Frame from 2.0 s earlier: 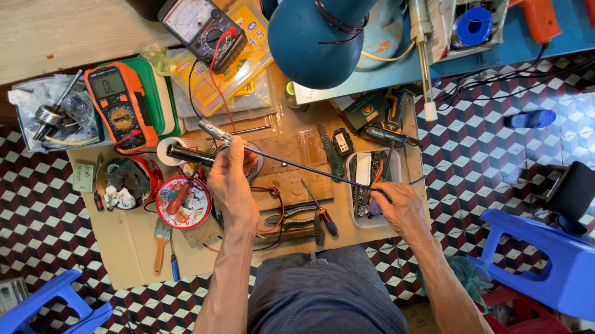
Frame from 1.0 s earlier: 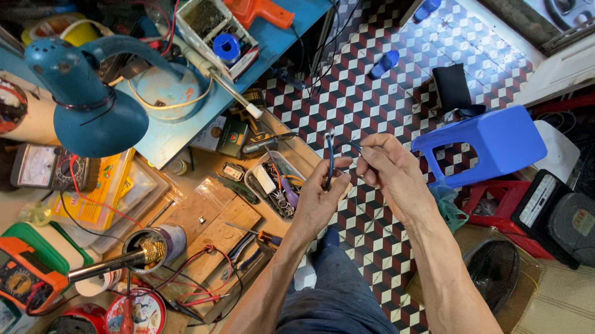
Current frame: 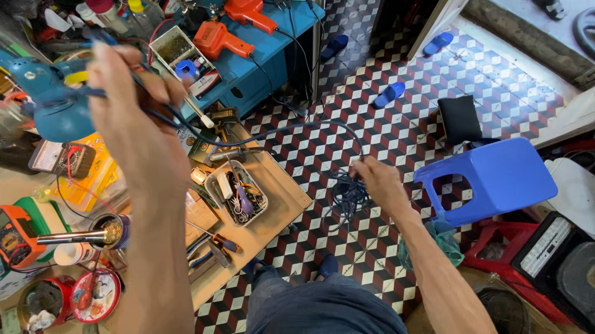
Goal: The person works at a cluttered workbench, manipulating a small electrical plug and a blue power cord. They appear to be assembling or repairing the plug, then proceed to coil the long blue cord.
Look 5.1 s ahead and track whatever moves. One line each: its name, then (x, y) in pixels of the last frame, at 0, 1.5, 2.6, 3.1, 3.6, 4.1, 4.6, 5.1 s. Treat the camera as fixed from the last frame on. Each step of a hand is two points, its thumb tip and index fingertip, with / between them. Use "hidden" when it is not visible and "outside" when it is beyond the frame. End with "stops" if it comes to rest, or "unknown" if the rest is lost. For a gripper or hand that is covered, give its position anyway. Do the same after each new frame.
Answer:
long blue cable with metal plugs: (344, 176) (357, 169) (363, 171) (370, 172) (382, 190) (364, 196) (406, 208) (341, 203)
left hand: (109, 58)/(144, 73) (301, 109)/(307, 125) (328, 165)/(325, 172) (358, 186)/(340, 179) (360, 184)/(352, 173) (333, 145)/(323, 163) (330, 161)/(326, 140) (389, 122)/(390, 119)
right hand: (358, 166)/(357, 173) (440, 201)/(447, 194) (394, 150)/(385, 155) (395, 183)/(388, 179) (404, 187)/(400, 183) (387, 224)/(385, 209) (466, 213)/(464, 205) (343, 218)/(340, 214)

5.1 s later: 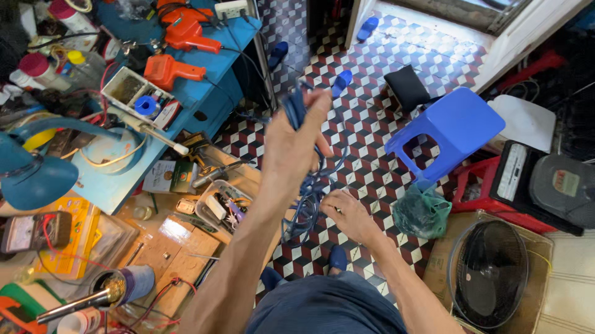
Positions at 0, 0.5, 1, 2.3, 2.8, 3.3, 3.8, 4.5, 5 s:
long blue cable with metal plugs: (309, 190) (312, 226) (320, 227) (295, 192) (291, 185) (291, 200) (277, 192) (266, 163) (280, 180)
left hand: (325, 99)/(331, 98) (299, 116)/(300, 100) (168, 206)/(182, 208) (256, 195)/(261, 189) (253, 209)/(241, 172) (265, 193)/(277, 186) (252, 177)/(266, 177) (233, 152)/(244, 149) (244, 176)/(262, 174)
right hand: (320, 206)/(318, 204) (312, 193)/(316, 203) (309, 162)/(313, 187) (330, 179)/(337, 177) (318, 157)/(316, 158) (329, 133)/(322, 142) (390, 191)/(368, 193) (326, 225)/(320, 227) (349, 217)/(341, 208)

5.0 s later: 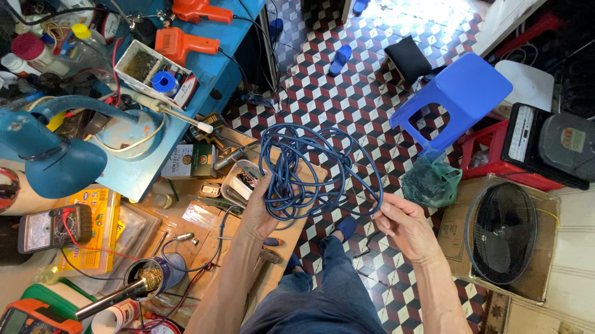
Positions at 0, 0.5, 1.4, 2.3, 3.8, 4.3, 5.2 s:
long blue cable with metal plugs: (307, 172) (325, 181) (326, 200) (332, 192) (342, 177) (349, 168) (371, 165)
left hand: (269, 171)/(287, 167) (317, 212)/(306, 174) (307, 214)/(312, 209) (301, 189)/(307, 179) (331, 172)/(333, 173) (344, 169)/(348, 171) (341, 187)/(352, 159)
right hand: (383, 204)/(373, 196) (368, 196)/(358, 187) (361, 187)/(354, 185) (364, 185)/(358, 177) (387, 208)/(383, 203) (376, 180)/(380, 174) (432, 133)/(416, 135)

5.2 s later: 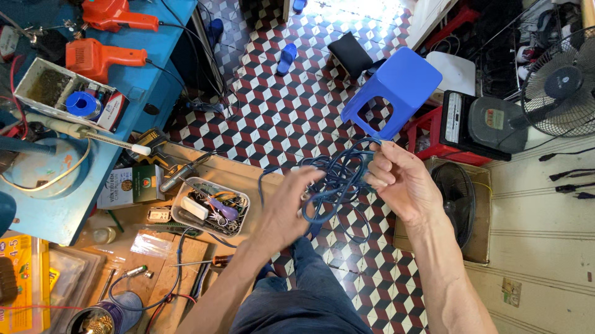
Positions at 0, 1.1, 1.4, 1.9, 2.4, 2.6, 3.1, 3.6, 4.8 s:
long blue cable with metal plugs: (337, 181) (326, 182) (324, 181) (323, 189) (341, 182) (334, 180) (340, 178) (334, 176) (354, 159)
left hand: (308, 206)/(316, 176) (338, 163)/(341, 161) (327, 159)/(327, 181) (355, 150)/(353, 162) (356, 191)/(352, 187) (330, 184)/(329, 182) (350, 150)/(349, 159) (358, 143)/(357, 132) (274, 185)/(282, 187)
right hand: (390, 146)/(376, 147) (383, 146)/(367, 147) (501, 100)/(466, 104) (401, 169)/(402, 131) (414, 101)/(392, 121) (574, 78)/(527, 98) (457, 147)/(450, 130) (371, 130)/(361, 124) (464, 42)/(438, 58)

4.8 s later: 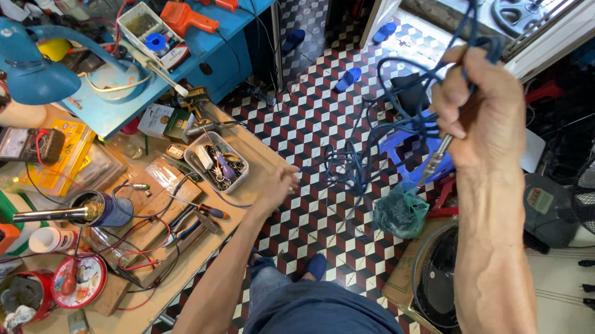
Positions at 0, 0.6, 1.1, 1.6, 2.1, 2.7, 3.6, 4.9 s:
long blue cable with metal plugs: (367, 158) (386, 186) (343, 182) (364, 196) (370, 176) (351, 187) (356, 190) (390, 205)
left hand: (294, 170)/(301, 177) (328, 160)/(339, 157) (252, 137)/(264, 140) (342, 163)/(337, 158) (354, 179)/(354, 174) (321, 152)/(326, 157) (316, 162)/(324, 166) (364, 199)/(372, 195)
right hand: (469, 54)/(446, 65) (560, 126)/(539, 130) (479, 184)/(474, 185) (444, 152)/(431, 155) (419, 132)/(405, 137) (387, 190)/(376, 195) (402, 180)/(388, 179) (429, 195)/(419, 191)

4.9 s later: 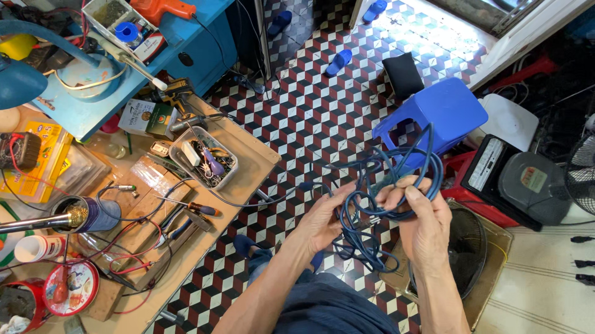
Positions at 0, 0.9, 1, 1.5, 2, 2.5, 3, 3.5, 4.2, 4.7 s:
long blue cable with metal plugs: (372, 199) (359, 204) (358, 201) (354, 185) (353, 197) (323, 195) (334, 205) (309, 208) (309, 202) (288, 190)
left hand: (347, 193)/(356, 186) (342, 197)/(333, 190) (350, 203)/(319, 164) (333, 196)/(334, 195) (314, 185)/(312, 190) (331, 178)/(330, 184) (272, 176)/(276, 184) (281, 158)/(286, 167) (300, 148)/(303, 158) (289, 142)/(295, 153)
right hand: (412, 192)/(401, 187) (415, 175)/(406, 168) (413, 172)/(405, 165) (417, 159)/(410, 154) (485, 187)/(469, 185) (339, 224)/(325, 226) (548, 217)/(537, 217) (429, 202)/(427, 206) (346, 222)/(344, 229) (347, 202)/(346, 193)

